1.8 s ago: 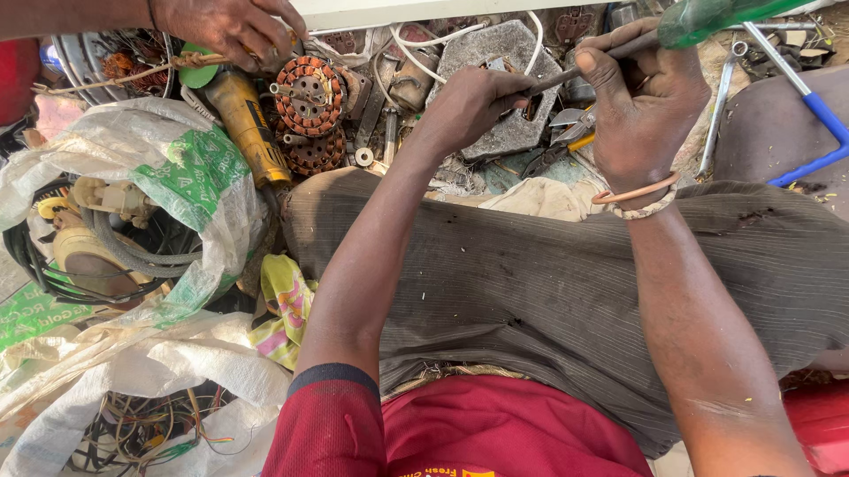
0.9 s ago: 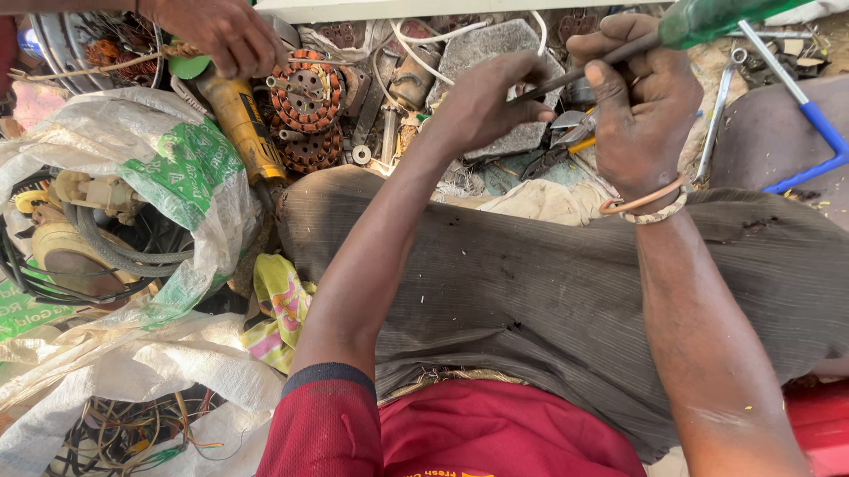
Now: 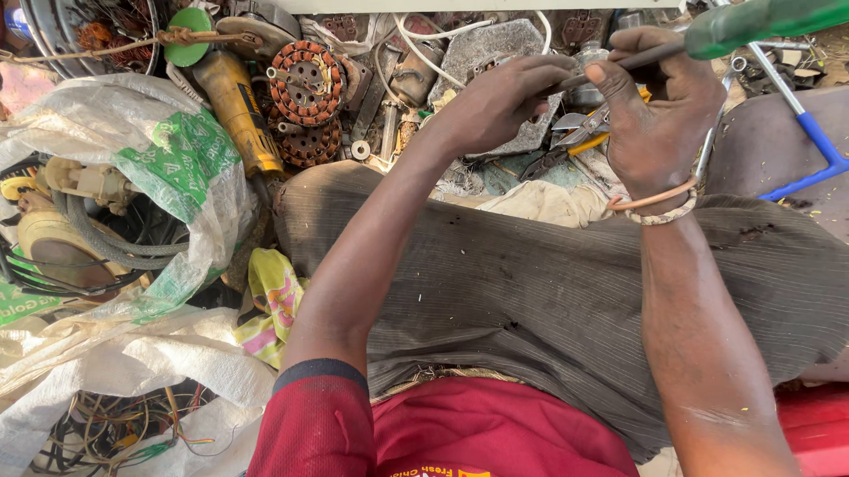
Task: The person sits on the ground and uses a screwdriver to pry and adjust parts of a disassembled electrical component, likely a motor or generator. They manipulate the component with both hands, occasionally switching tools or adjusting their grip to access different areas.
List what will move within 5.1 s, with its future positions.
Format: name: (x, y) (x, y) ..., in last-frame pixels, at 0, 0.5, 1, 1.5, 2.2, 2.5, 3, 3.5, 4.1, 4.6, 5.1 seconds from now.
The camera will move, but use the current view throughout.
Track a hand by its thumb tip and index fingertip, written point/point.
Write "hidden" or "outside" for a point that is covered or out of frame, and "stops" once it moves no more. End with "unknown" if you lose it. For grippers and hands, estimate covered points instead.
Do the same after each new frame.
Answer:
long green-handled screwdriver: (663, 52) (664, 47) (668, 39) (676, 29) (671, 35) (662, 33) (677, 33) (674, 29) (660, 36) (673, 39) (662, 38)
left hand: (551, 101)/(565, 78) (553, 103)/(560, 87) (557, 100)/(550, 82) (565, 108)/(541, 73) (568, 108)/(548, 89) (562, 99)/(555, 81) (565, 108)/(557, 56) (557, 96)/(553, 88) (574, 114)/(575, 69) (540, 64)/(550, 64) (560, 111)/(567, 69)
right hand: (588, 61)/(615, 29) (591, 59)/(627, 18) (603, 69)/(636, 29) (592, 61)/(634, 18) (590, 56)/(630, 10) (592, 77)/(631, 30) (599, 54)/(631, 21) (595, 63)/(636, 19) (583, 56)/(614, 18) (578, 62)/(615, 22) (584, 66)/(618, 19)

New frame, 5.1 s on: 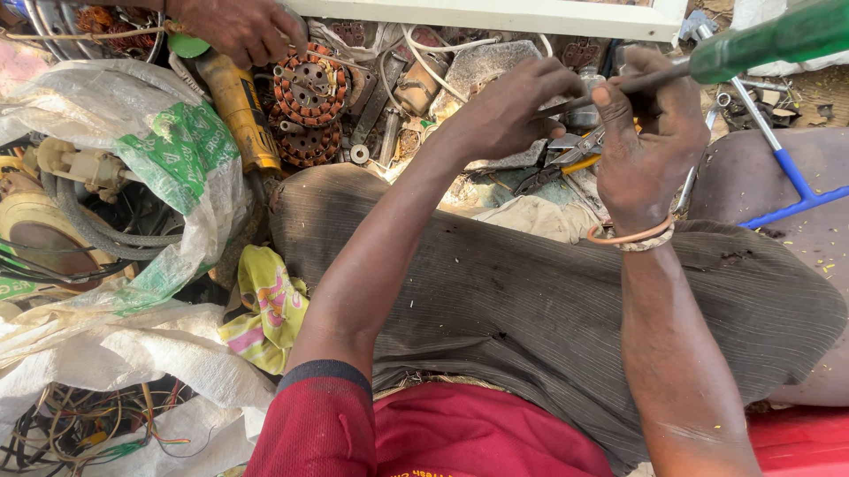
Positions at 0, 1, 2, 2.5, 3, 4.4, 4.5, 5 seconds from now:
long green-handled screwdriver: (671, 73) (707, 62) (702, 70) (673, 88) (687, 92) (813, 104) (811, 101) (811, 94)
small electric motor with shaft and white cord: hidden (498, 99) (498, 99) (498, 99) (498, 99) (507, 63) (510, 66) (534, 62)
left hand: (568, 131)/(578, 92) (489, 128)/(484, 128) (497, 119)/(490, 123) (427, 156)/(409, 139) (154, 209)/(126, 203) (536, 129)/(463, 68) (520, 138)/(464, 88) (541, 105)/(533, 17)
right hand: (597, 91)/(633, 51) (671, 64)/(678, 56) (684, 67)/(686, 62) (718, 75)/(702, 70) (763, 95)/(730, 94) outside/(801, 90) outside/(798, 92) outside/(793, 93)

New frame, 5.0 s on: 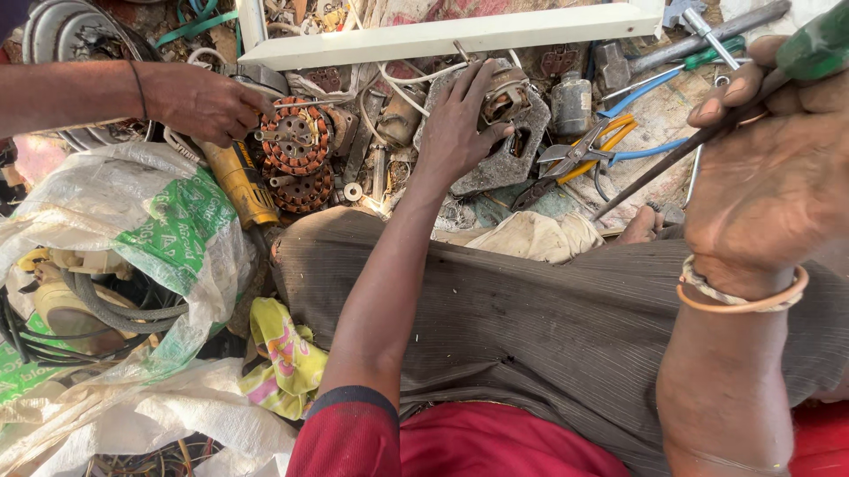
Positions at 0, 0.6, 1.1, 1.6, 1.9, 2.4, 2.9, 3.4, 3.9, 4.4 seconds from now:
long green-handled screwdriver: (730, 119) (654, 278) (552, 263) (563, 262) (563, 262) (568, 259) (581, 253) (584, 240) (601, 246) (608, 248)
left hand: (512, 133)/(490, 55) (508, 157)/(512, 146) (515, 168)/(512, 145) (524, 170)/(512, 150) (523, 171)/(510, 150) (510, 157)/(476, 122) (504, 141)/(471, 91) (502, 131)/(469, 81) (503, 132)/(467, 82) (495, 137)/(458, 96)
right hand: (775, 99)/(717, 117) (776, 306)/(693, 320) (566, 367)/(588, 319) (602, 346)/(594, 324) (601, 345)/(595, 322) (609, 341)/(605, 317) (632, 330)/(621, 300) (633, 310)/(623, 287) (664, 310)/(653, 290) (656, 300)/(657, 294)

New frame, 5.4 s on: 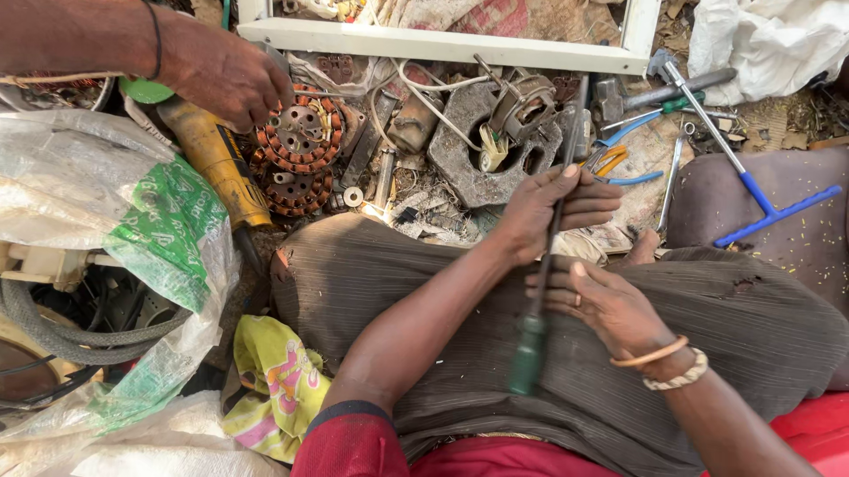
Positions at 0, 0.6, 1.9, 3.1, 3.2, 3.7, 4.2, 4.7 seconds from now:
long green-handled screwdriver: (552, 238) (607, 251) (618, 249) (614, 242) (614, 243) (615, 241) (625, 239) (627, 243)
left hand: (570, 164)/(593, 179) (563, 161)/(577, 170) (573, 158)/(576, 170) (575, 161)/(577, 170) (574, 160)/(578, 171) (574, 160)/(578, 167) (575, 157)/(577, 173) (571, 160)/(580, 161)
right hand: (577, 265)/(548, 269) (611, 254)/(594, 255) (615, 244)/(609, 247) (615, 246)/(613, 240) (615, 246)/(614, 240) (616, 247)/(615, 239) (618, 244)/(626, 245) (628, 243)/(624, 245)

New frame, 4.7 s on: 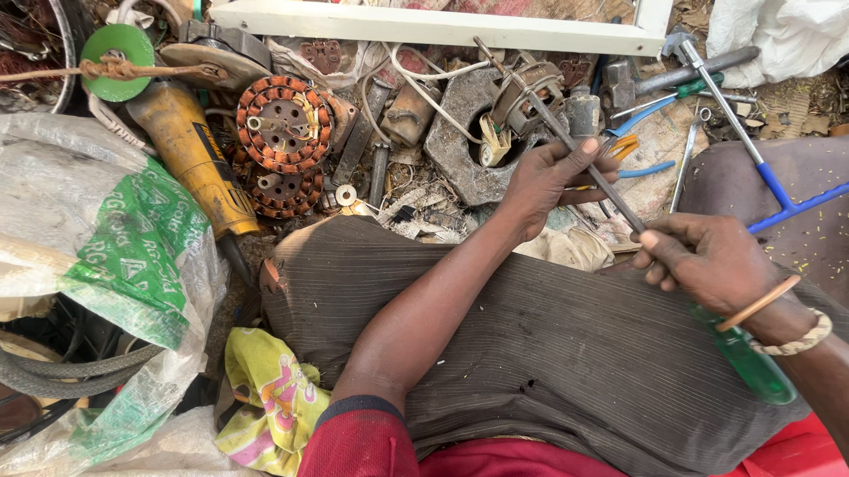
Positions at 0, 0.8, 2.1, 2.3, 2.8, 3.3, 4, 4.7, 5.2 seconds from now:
left hand: (591, 146)/(599, 146) (592, 140)/(607, 127) (594, 155)/(598, 165) (592, 155)/(598, 162) (597, 147)/(601, 161) (590, 142)/(601, 155) (589, 141)/(603, 155) (591, 142)/(599, 158) (583, 141)/(603, 135)
right hand: (649, 238)/(643, 238) (641, 246)/(645, 253) (655, 240)/(645, 250) (652, 242)/(641, 251) (633, 253)/(662, 246) (630, 258)/(651, 242) (647, 242)/(626, 262) (643, 245)/(631, 256) (657, 251)/(635, 255)

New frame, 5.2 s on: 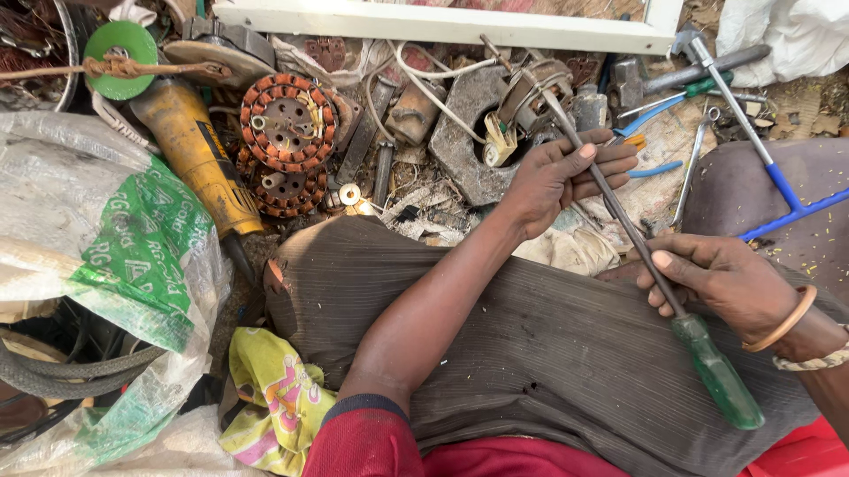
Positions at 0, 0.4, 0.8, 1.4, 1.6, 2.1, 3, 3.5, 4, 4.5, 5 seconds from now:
long green-handled screwdriver: (643, 252) (649, 248) (648, 245) (651, 247) (652, 248) (654, 243) (658, 246) (658, 246) (657, 245) (663, 238) (639, 259)
left hand: (588, 143)/(609, 136) (590, 145)/(602, 151) (588, 145)/(603, 148) (588, 144)/(602, 146) (588, 144)/(604, 146) (590, 145)/(610, 143) (597, 152)/(613, 155) (597, 151)/(613, 154) (598, 147)/(605, 165) (594, 141)/(605, 144) (594, 148)/(608, 153)
right hand: (663, 254)/(641, 258) (661, 256)/(650, 248) (653, 260)/(653, 248) (655, 258)/(655, 247) (659, 256)/(657, 244) (653, 247)/(653, 233) (646, 263)/(663, 232) (649, 262)/(664, 231) (647, 259)/(662, 235) (672, 243)/(665, 245) (654, 309)/(645, 283)

